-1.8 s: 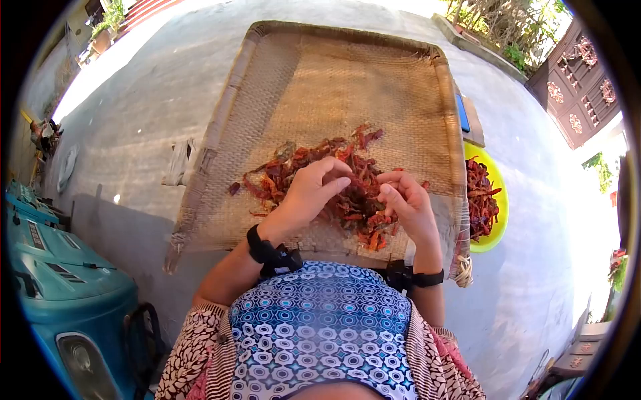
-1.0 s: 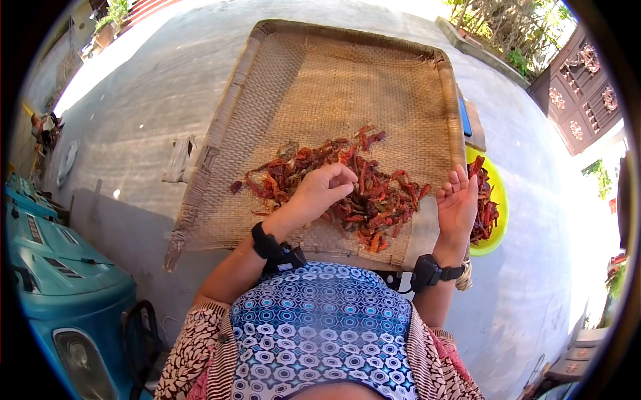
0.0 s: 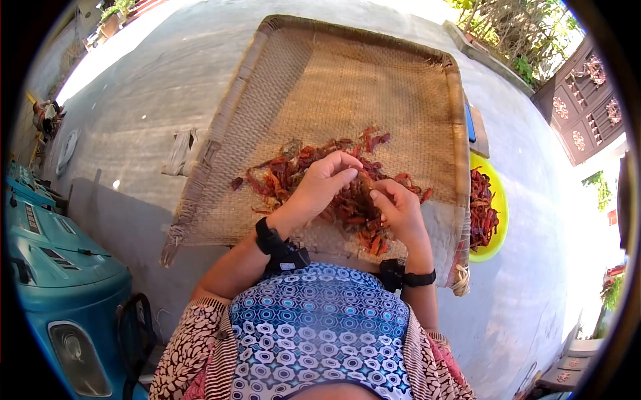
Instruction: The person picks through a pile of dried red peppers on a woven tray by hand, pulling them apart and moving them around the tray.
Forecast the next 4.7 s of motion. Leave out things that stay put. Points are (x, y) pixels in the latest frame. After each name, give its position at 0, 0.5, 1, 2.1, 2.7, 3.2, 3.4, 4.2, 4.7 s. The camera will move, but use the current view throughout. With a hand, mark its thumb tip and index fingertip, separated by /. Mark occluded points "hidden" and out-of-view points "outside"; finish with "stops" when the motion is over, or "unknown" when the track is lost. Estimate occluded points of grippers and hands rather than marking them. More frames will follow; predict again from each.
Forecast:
slim orange-red dried pepper: (366, 180) (458, 160) hidden hidden hidden hidden hidden hidden hidden
thin orange dried pepper: hidden hidden hidden hidden hidden (362, 187) (383, 176) hidden hidden
short red dried pepper: hidden hidden hidden hidden hidden hidden hidden (352, 184) (422, 165)
left hand: (355, 172)/(359, 169) (358, 177)/(360, 175) (360, 180)/(359, 178) (366, 183)/(367, 183) (334, 181)/(338, 175) (360, 192)/(359, 184) (343, 180)/(346, 172) (349, 177)/(348, 176) (335, 181)/(339, 168)
right hand: (374, 193)/(373, 186) (460, 175)/(447, 169) (378, 193)/(373, 205) (383, 194)/(381, 199) (452, 182)/(444, 176) (368, 186)/(367, 185) (405, 177)/(400, 178) (361, 194)/(359, 192) (427, 175)/(416, 181)

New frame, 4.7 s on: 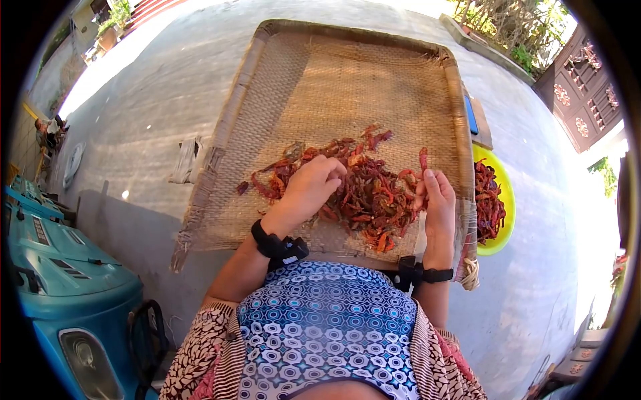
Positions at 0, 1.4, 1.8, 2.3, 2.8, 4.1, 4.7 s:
curved dark red dried pepper: hidden hidden (352, 167) (395, 156) hidden hidden hidden
wrinkled red dried pepper: hidden hidden hidden hidden hidden (372, 170) (483, 167)
left hand: (338, 181)/(341, 168) (337, 194)/(335, 182) (342, 186)/(342, 176) (342, 177)/(344, 166) (336, 162)/(340, 150) (357, 174)/(361, 167) (361, 172)/(360, 168)
right hand: (429, 170)/(419, 176) (365, 169)/(360, 170) (360, 175)/(357, 166) (409, 164)/(405, 161) (460, 164)/(448, 155) (375, 183)/(380, 167) (474, 166)/(461, 158)

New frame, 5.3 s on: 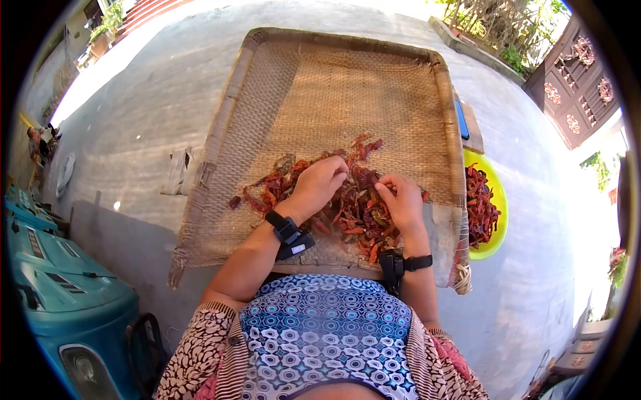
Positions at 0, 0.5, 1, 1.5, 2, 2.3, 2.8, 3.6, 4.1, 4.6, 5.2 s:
bright red dried pepper: (426, 196) (426, 196) (426, 196) (426, 196) (422, 197) (415, 190) (472, 169) hidden hidden hidden hidden
small red dried pepper: hidden hidden hidden hidden hidden hidden hidden hidden (394, 184) (362, 188) (462, 167)
left hand: (344, 178)/(343, 172) (347, 180)/(349, 170) (357, 187)/(358, 171) (351, 200)/(352, 195) (355, 182)/(355, 183) (351, 174)/(351, 176) (350, 177)/(351, 177) (351, 184)/(355, 181) (351, 191)/(355, 187) (353, 188)/(355, 183) (341, 168)/(346, 165)
right hand: (378, 186)/(383, 184) (461, 175)/(448, 168) (386, 182)/(385, 181) (445, 189)/(447, 181) (426, 204)/(426, 198) (421, 196)/(422, 193) (470, 183)/(465, 176) (471, 180)/(460, 170) (403, 186)/(397, 177) (371, 194)/(372, 188) (469, 172)/(480, 164)

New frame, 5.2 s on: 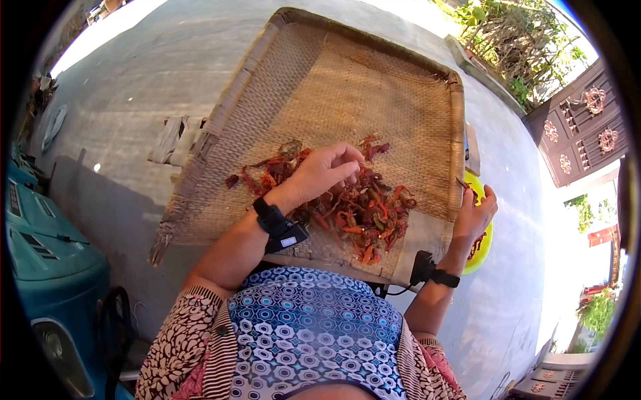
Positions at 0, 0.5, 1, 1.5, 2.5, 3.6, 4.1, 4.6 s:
pile of dried red peppers: (340, 200) (339, 192) (338, 207) (346, 212) stops
small dark red dried pepper: hidden hidden (347, 176) (378, 181) hidden hidden hidden hidden
left hand: (355, 165)/(359, 163) (330, 173)/(322, 152) (336, 180)/(334, 174) (345, 167)/(345, 163) (339, 181)/(349, 171) (355, 170)/(358, 167) (355, 167)/(354, 159) (357, 174)/(357, 166)
right hand: (470, 191)/(480, 186) (381, 151)/(374, 129) (369, 182)/(361, 171) (388, 181)/(379, 180) (461, 187)/(454, 181) (366, 192)/(366, 188) (452, 187)/(441, 179) (371, 197)/(372, 195)

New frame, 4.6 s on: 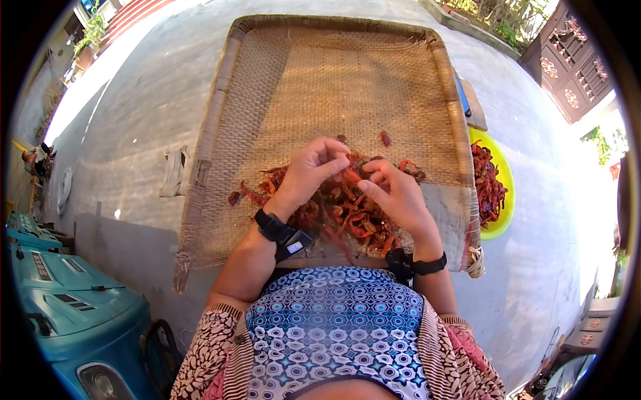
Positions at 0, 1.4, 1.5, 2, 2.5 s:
left hand: (346, 162)/(345, 154) (344, 191)/(338, 177) (345, 184)/(341, 172) (348, 179)/(353, 164) (344, 203)/(353, 196)
right hand: (366, 182)/(369, 179) (481, 161)/(468, 151) (461, 158)/(449, 151) (375, 178)/(373, 180) (480, 165)/(468, 156)

